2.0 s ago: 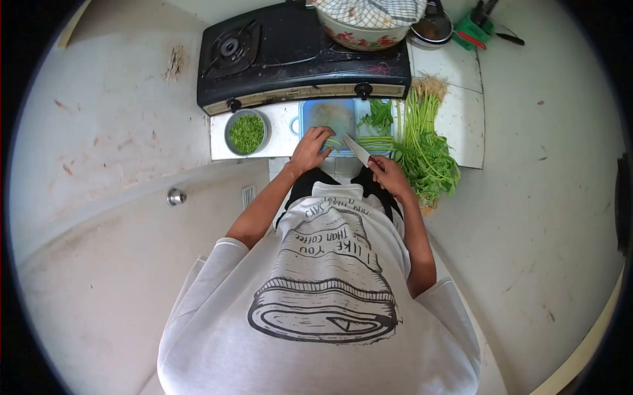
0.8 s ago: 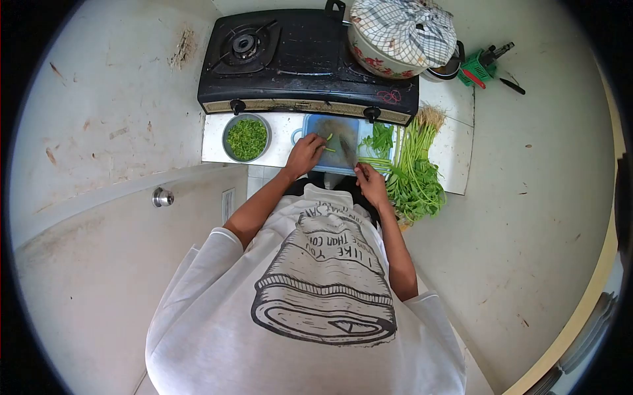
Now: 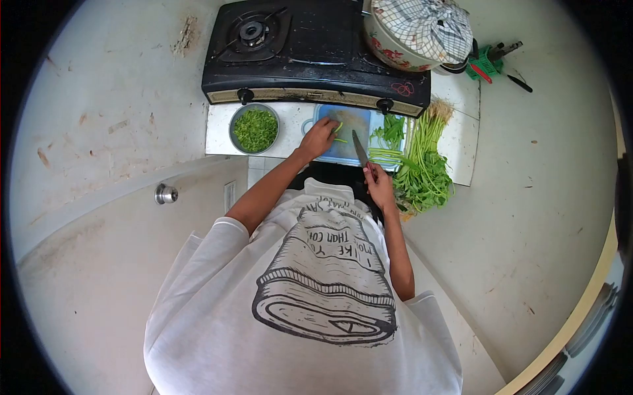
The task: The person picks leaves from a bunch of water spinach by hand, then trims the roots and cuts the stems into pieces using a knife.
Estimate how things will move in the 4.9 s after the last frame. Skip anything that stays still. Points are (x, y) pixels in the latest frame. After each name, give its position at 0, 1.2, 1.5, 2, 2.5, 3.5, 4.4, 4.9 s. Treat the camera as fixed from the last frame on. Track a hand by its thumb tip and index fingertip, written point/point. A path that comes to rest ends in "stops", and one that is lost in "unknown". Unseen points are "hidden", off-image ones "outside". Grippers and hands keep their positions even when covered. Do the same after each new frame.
kitchen knife with reddish handle: (362, 155) (358, 156) (352, 150) (356, 150) (357, 148) (360, 150) (363, 151) (352, 165)
left hand: (335, 135)/(338, 126) (311, 122)/(315, 116) (320, 142)/(322, 133) (334, 145)/(337, 134) (333, 128)/(334, 122) (337, 130)/(339, 123) stops

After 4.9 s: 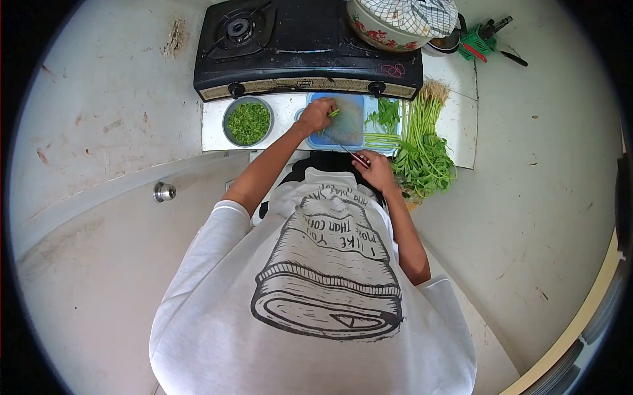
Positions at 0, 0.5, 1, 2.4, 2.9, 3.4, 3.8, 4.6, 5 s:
kitchen knife with reddish handle: (347, 150) (351, 149) (353, 132) (338, 121) stops
right hand: (355, 163)/(358, 156) (360, 163)/(362, 156) (357, 145)/(361, 140) (340, 136)/(348, 140) (341, 137)/(349, 140) (339, 136)/(347, 141) (339, 141)/(348, 146) stops

